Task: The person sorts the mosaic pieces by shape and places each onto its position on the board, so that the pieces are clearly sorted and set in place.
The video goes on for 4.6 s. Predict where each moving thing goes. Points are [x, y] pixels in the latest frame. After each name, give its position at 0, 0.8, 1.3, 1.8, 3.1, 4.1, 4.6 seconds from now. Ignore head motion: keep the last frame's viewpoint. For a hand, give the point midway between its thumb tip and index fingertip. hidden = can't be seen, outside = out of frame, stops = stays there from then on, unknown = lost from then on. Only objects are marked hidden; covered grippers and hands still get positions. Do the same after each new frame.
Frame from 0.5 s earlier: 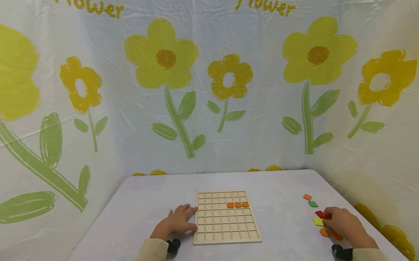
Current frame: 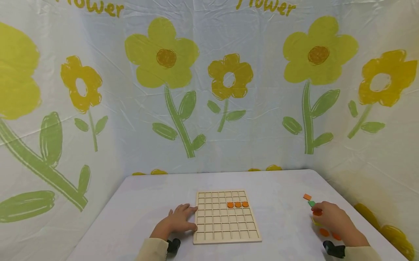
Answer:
orange round mosaic piece: [318, 212] [284, 204] [272, 203] [260, 202] [234, 201] [224, 203] [223, 205]
right hand: [314, 218] [282, 207] [270, 205] [258, 204] [232, 205] [222, 207] [221, 208]

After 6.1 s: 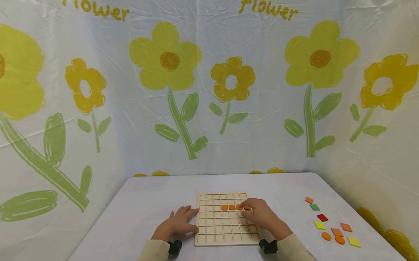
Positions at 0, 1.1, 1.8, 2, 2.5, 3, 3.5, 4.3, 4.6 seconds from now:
orange round mosaic piece: [327, 236] [327, 236] hidden hidden hidden hidden [327, 234] [313, 230] [302, 226]
right hand: [241, 212] [272, 217] [294, 224] [299, 225] [312, 230] [321, 237] [322, 240] [309, 234] [300, 230]

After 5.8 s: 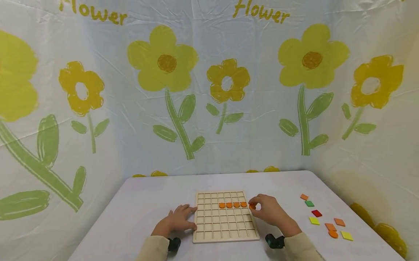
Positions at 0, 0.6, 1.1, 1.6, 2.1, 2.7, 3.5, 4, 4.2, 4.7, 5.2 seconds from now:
orange round mosaic piece: [252, 207] [240, 204] [232, 202] [223, 201] [218, 202] [216, 204] stops
right hand: [251, 211] [239, 209] [230, 207] [221, 205] [216, 205] [215, 207] [214, 208] [220, 206] [224, 206] [238, 208] [251, 210]

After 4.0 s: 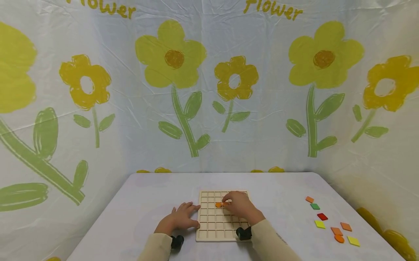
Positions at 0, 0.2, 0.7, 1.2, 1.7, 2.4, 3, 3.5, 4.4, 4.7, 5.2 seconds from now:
orange round mosaic piece: [339, 239] [339, 239] [339, 239] [339, 239] [339, 239] hidden hidden hidden [339, 235] [339, 235] [332, 232]
right hand: [224, 206] [229, 206] [242, 208] [256, 210] [270, 216] [291, 221] [312, 226] [326, 232] [337, 244] [337, 244] [328, 238]

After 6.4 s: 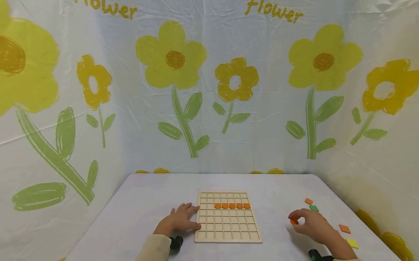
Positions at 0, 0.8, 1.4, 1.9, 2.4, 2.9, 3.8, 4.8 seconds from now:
orange round mosaic piece: [294, 221] [265, 211] [250, 207] [239, 204] [230, 203] [222, 203] [212, 203] [211, 205]
right hand: [293, 225] [264, 216] [249, 211] [238, 208] [228, 207] [221, 205] [210, 205] [210, 209]

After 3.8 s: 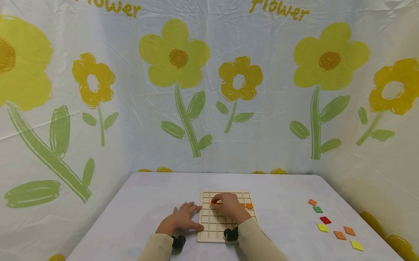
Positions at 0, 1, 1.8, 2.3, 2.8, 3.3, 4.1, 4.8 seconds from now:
right hand: [213, 205] [212, 209] [219, 206] [236, 209] [255, 212] [273, 216] [298, 222] [315, 228]

